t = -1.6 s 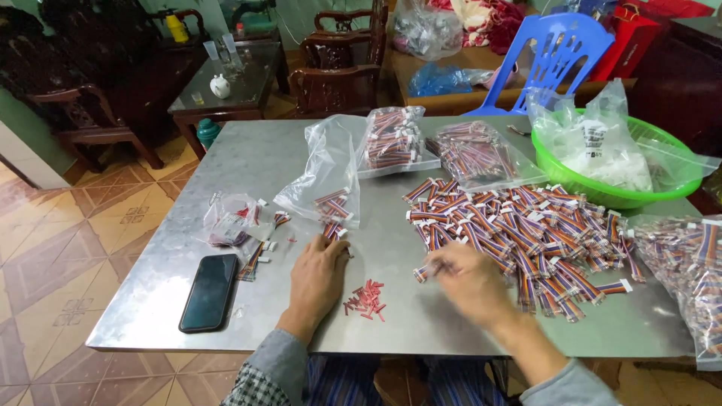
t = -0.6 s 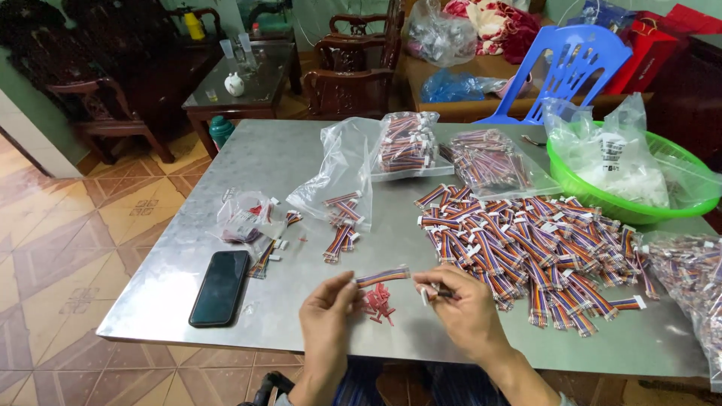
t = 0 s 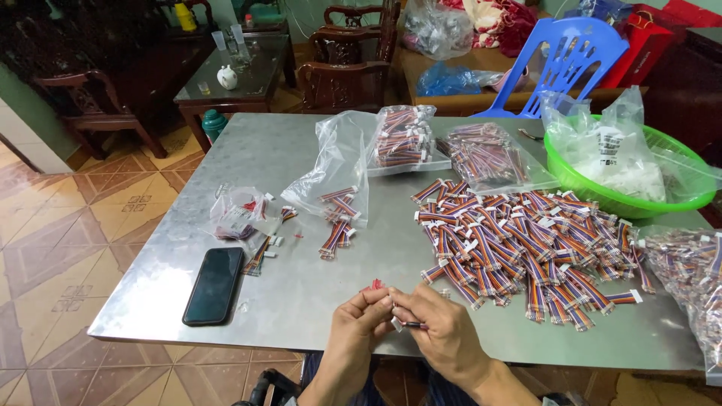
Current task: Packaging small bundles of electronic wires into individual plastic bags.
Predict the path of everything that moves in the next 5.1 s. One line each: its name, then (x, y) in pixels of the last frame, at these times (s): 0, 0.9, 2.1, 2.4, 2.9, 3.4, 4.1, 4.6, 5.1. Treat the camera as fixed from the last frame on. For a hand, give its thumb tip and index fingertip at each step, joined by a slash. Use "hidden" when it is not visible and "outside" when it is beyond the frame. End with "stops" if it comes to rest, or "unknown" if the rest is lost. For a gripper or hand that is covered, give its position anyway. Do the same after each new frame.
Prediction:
short dark wire piece with white connector: (406, 324) hidden (405, 308) (396, 311) (405, 299) (407, 297) (411, 294) (422, 307) (410, 332)
multicolored ribbon cable: hidden hidden hidden hidden hidden hidden (349, 231) (386, 284) (393, 305)
left hand: (392, 299)/(397, 294) (390, 299)/(391, 292) (345, 239)/(349, 230) (338, 233)/(343, 236) (344, 245)/(357, 236) (341, 250)/(354, 234) (343, 227)/(353, 220) (367, 288)/(367, 273) (394, 306)/(403, 299)
right hand: (401, 309)/(388, 288) (401, 302)/(411, 315) (387, 319)/(389, 303) (405, 311)/(392, 307) (412, 298)/(393, 288) (410, 295)/(397, 295) (415, 295)/(398, 288) (416, 301)/(404, 276) (399, 319)/(389, 295)

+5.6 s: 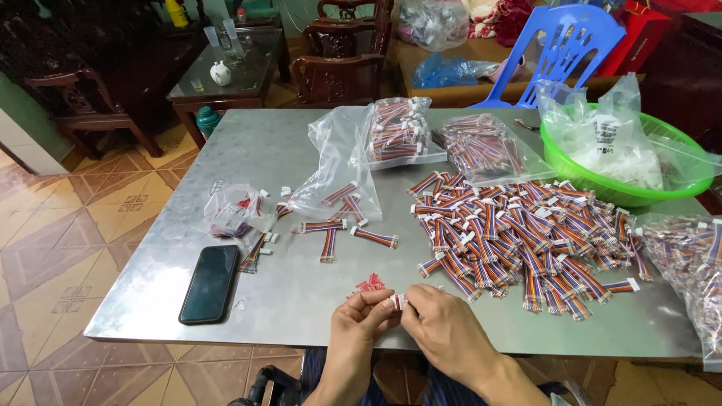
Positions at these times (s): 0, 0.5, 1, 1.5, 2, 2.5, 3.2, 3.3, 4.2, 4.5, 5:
short dark wire piece with white connector: (410, 318) (412, 312) (464, 241) (389, 319) (426, 308) (413, 314) hidden hidden (414, 274) (382, 309) (408, 295)
multicolored ribbon cable: (375, 237) (375, 237) (375, 237) (379, 253) (395, 270) (394, 295) (404, 294) (405, 294) hidden hidden hidden
left hand: (393, 301)/(394, 293) (391, 295)/(393, 289) (354, 250)/(364, 242) (349, 248)/(353, 247) (367, 282)/(369, 271) (392, 294)/(396, 286) (398, 298)/(399, 291) (398, 298)/(398, 292) (343, 239)/(343, 233) (344, 236)/(346, 231) (345, 232)/(341, 237)
right hand: (408, 306)/(421, 319) (394, 322)/(409, 280) (455, 247)/(457, 223) (405, 315)/(391, 312) (416, 297)/(404, 288) (401, 303)/(397, 290) (409, 300)/(421, 314) (408, 300)/(419, 314) (420, 283)/(406, 278) (387, 312)/(373, 307) (413, 291)/(396, 291)

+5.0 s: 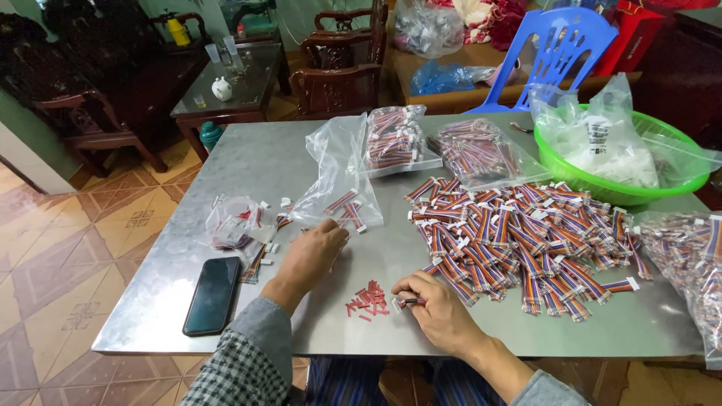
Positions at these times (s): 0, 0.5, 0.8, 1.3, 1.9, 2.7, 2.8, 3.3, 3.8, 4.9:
short dark wire piece with white connector: (407, 300) (432, 291) (417, 314) (408, 323) hidden hidden hidden (367, 323) (420, 307) (420, 321)
multicolored ribbon cable: (322, 231) (370, 249) (364, 282) (360, 292) (382, 294) hidden hidden hidden hidden hidden
multicolored ribbon cable: (324, 250) (324, 250) (324, 250) (324, 250) (324, 250) (324, 250) (324, 250) (324, 250) (330, 246) (389, 294)
left hand: (345, 240)/(340, 245) (341, 253)/(342, 246) (377, 294)/(377, 283) (392, 301)/(400, 293) (396, 303)/(397, 296) (331, 283)/(328, 264) (327, 279)/(326, 276) (329, 281)/(321, 285) (338, 251)/(331, 240) (386, 300)/(388, 288)
right hand: (412, 296)/(395, 296) (428, 295)/(416, 277) (409, 301)/(398, 288) (397, 310)/(389, 289) (406, 305)/(419, 319) (444, 232)/(468, 179) (433, 229)/(468, 167) (378, 319)/(370, 317) (423, 304)/(416, 303) (414, 306)/(406, 286)

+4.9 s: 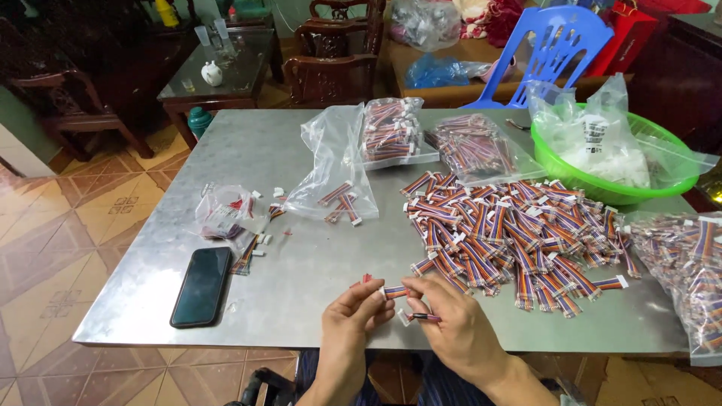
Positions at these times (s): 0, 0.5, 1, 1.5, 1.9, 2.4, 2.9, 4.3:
clear plastic zip bag: (333, 166) (333, 166) (333, 166) (333, 166) (333, 166) (338, 162) (341, 175) (288, 144)
short dark wire piece with white connector: (416, 317) (404, 323) (412, 306) (413, 307) (467, 237) (412, 296) stops
small plastic bag of red parts: (224, 212) (224, 212) (224, 212) (224, 212) (224, 212) (224, 212) (224, 212) (230, 196)
left hand: (381, 295)/(383, 282) (390, 299)/(395, 289) (391, 298)/(393, 291) (390, 299)/(391, 292) (356, 281)/(358, 266) (349, 155)/(282, 129) (337, 174)/(337, 175) (252, 214)/(220, 177)
right hand: (411, 301)/(403, 281) (397, 307)/(388, 287) (405, 300)/(419, 316) (399, 305)/(412, 310) (451, 248)/(475, 207) (397, 302)/(405, 291) (400, 302)/(408, 295) (402, 302)/(412, 298)

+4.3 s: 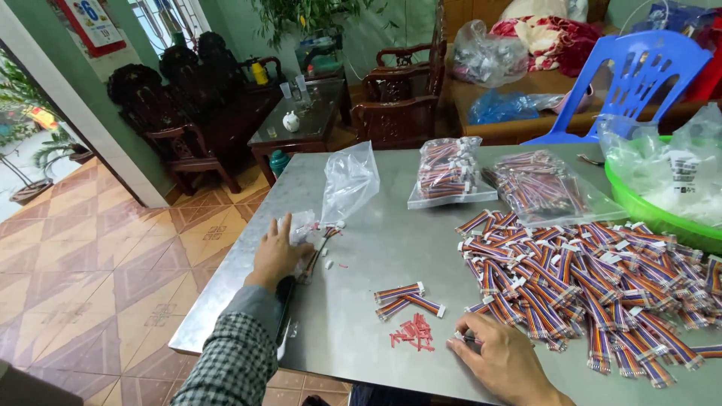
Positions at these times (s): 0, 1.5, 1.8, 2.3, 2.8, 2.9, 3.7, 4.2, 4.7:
short dark wire piece with white connector: (465, 336) (465, 332) (468, 331) (466, 333) (422, 342) (404, 342) (432, 326) (440, 345) (430, 355)
multicolored ribbon cable: (398, 292) (398, 292) (398, 292) (402, 263) (361, 285) (359, 281) (380, 289) (420, 325) (414, 331)
small plastic bag of red parts: (296, 229) (283, 237) stops
left hand: (312, 245)/(288, 212) (363, 245)/(359, 239) (390, 277)/(397, 269) (403, 258)/(408, 258) (339, 297)/(340, 284) (344, 302)/(343, 283) (361, 300)/(360, 291) (412, 327)/(416, 314) (416, 331)/(424, 324)
right hand: (451, 343)/(462, 340) (449, 342)/(464, 338) (455, 337)/(455, 326) (470, 339)/(456, 330) (420, 344)/(402, 338) (404, 344)/(389, 341) (440, 328)/(418, 318) (430, 332)/(423, 308) (428, 344)/(409, 319)

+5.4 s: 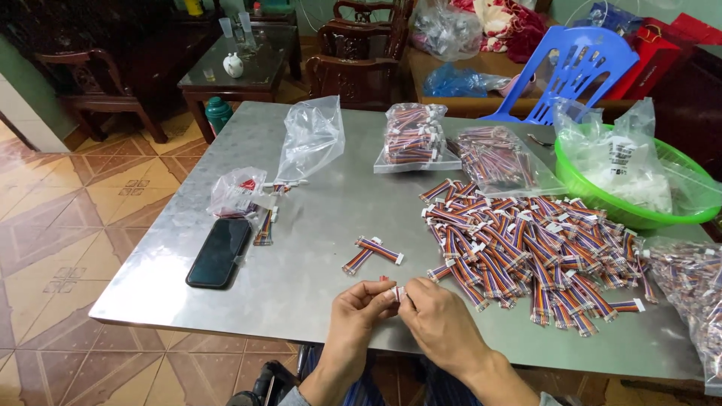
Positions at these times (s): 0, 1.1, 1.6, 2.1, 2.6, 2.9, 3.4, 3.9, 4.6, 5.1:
short dark wire piece with white connector: hidden (438, 295) (444, 317) (402, 309) (414, 300) (405, 306) (427, 294) (414, 307) (422, 296) hidden
multicolored ribbon cable: (398, 294) (419, 286) hidden hidden hidden hidden hidden hidden hidden hidden
multicolored ribbon cable: (380, 249) (380, 249) (366, 258) (347, 269) (367, 248) (381, 253) (395, 260) (396, 285) (404, 289) (399, 291)
left hand: (395, 294)/(397, 286) (400, 285)/(406, 280) (384, 254)/(394, 249) (335, 262)/(330, 255) (346, 264)/(347, 255) (361, 272)/(361, 259) (371, 277)/(371, 264) (386, 284)/(388, 274) (395, 289)/(397, 283) (399, 292)/(399, 285)
right hand: (404, 296)/(416, 310) (426, 301)/(436, 299) (435, 325)/(426, 320) (407, 311)/(397, 307) (413, 303)/(400, 301) (406, 307)/(397, 305) (424, 293)/(408, 286) (408, 294)/(402, 275) (412, 293)/(424, 306) (403, 297)/(410, 308)

